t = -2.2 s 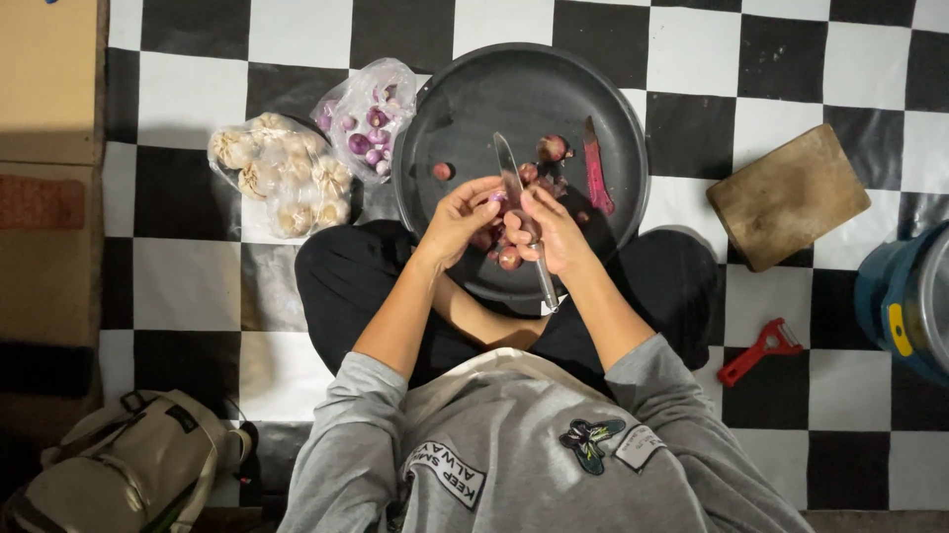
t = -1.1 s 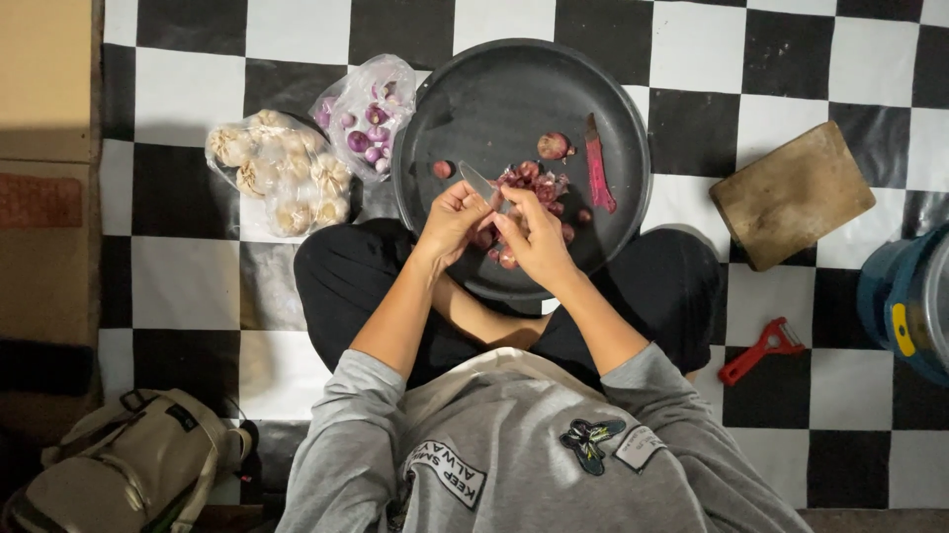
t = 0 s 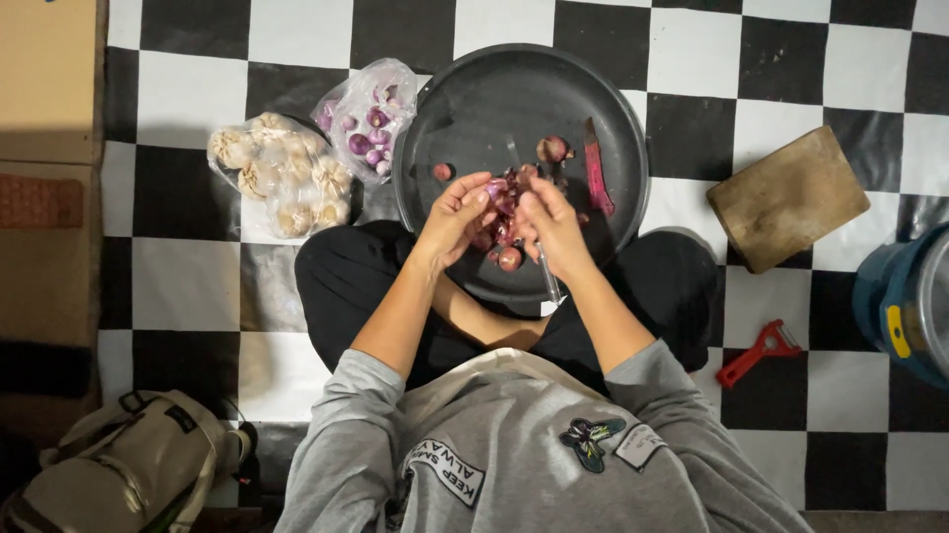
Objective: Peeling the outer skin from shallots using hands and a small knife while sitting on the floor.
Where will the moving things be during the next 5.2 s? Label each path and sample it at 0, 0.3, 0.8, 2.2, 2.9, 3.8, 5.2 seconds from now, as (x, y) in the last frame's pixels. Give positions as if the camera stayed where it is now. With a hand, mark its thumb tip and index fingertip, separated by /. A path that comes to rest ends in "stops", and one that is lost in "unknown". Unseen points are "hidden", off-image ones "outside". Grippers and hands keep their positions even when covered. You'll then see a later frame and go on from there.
small steel knife: (534, 225) (508, 222) (522, 228) (518, 239) (552, 221) (531, 221) (512, 219)
purple shallot: (494, 191) (490, 195) (497, 194) (490, 193) (383, 137) hidden hidden
small reddish-purple shallot: (443, 173) (443, 173) (443, 173) (443, 173) (443, 173) (480, 176) (486, 204)
left hand: (484, 195)/(485, 176) (486, 196)/(486, 179) (489, 197)/(490, 181) (487, 199)/(485, 182) (381, 137)/(375, 128) (478, 180)/(479, 160) (492, 198)/(496, 189)
right hand: (529, 195)/(528, 181) (497, 223)/(502, 190) (518, 204)/(511, 195) (506, 213)/(505, 186) (546, 187)/(547, 191) (524, 200)/(522, 176) (493, 219)/(496, 197)

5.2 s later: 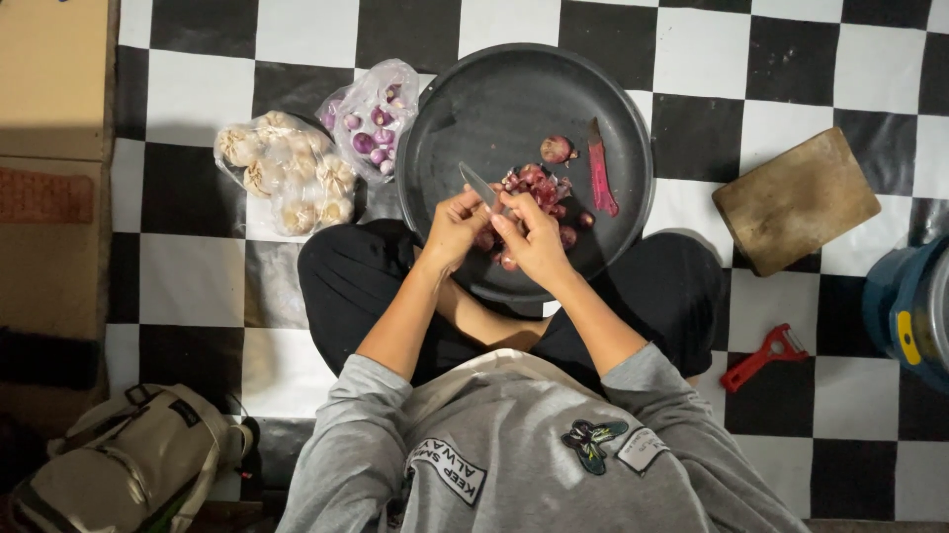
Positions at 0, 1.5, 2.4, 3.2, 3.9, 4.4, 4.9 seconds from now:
small steel knife: (513, 221) (512, 228) (516, 218) (544, 223) (516, 223) (531, 229) (540, 221)
right hand: (495, 221)/(498, 199) (499, 228)/(500, 191) (499, 219)/(506, 206) (532, 201)/(539, 191) (502, 222)/(503, 192) (526, 197)/(522, 185) (540, 190)/(536, 179)

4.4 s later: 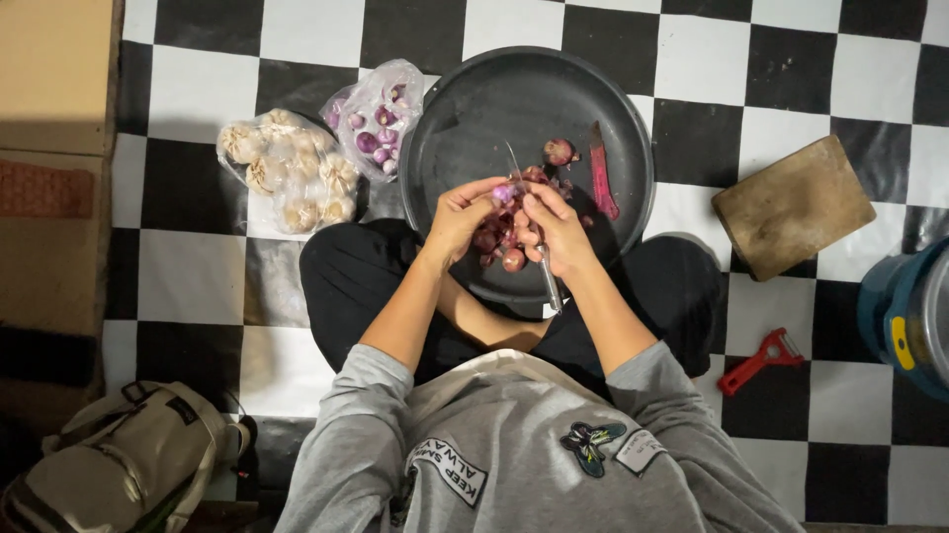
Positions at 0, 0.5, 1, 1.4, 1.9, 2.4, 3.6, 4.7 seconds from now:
small steel knife: (534, 228) (542, 221) (565, 216) (514, 222) (517, 222) (538, 234) (531, 240) (549, 218)
left hand: (499, 203)/(501, 181) (505, 202)/(501, 171) (485, 188)/(489, 170) (494, 192)/(494, 175) (498, 198)/(497, 182) (497, 200)/(497, 181) (502, 207)/(472, 156) (414, 138)/(391, 116)
right hand: (529, 196)/(525, 184) (543, 189)/(540, 178) (569, 184)/(565, 173) (500, 223)/(507, 187) (500, 218)/(500, 192) (519, 216)/(528, 180) (506, 222)/(517, 182) (545, 185)/(540, 195)

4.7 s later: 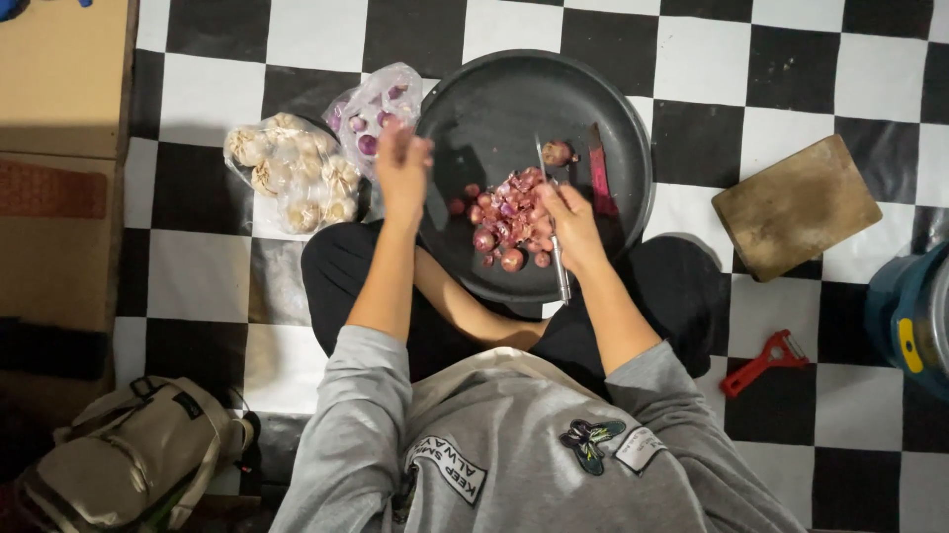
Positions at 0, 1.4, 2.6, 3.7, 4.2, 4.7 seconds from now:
small steel knife: (552, 219) (519, 218) (530, 227) (518, 224) (536, 228) (535, 227)
small red shallot: (457, 206) (494, 189) (509, 199) (497, 194) (507, 192) (500, 189)
left hand: (418, 139)/(395, 118) (500, 203)/(500, 177) (511, 206)/(507, 185) (506, 201)/(502, 187) (510, 208)/(504, 177) (504, 197)/(500, 174)
right hand: (548, 186)/(543, 196) (506, 221)/(510, 188) (524, 204)/(523, 202) (507, 226)/(512, 193) (541, 194)/(533, 192) (528, 204)/(528, 183)

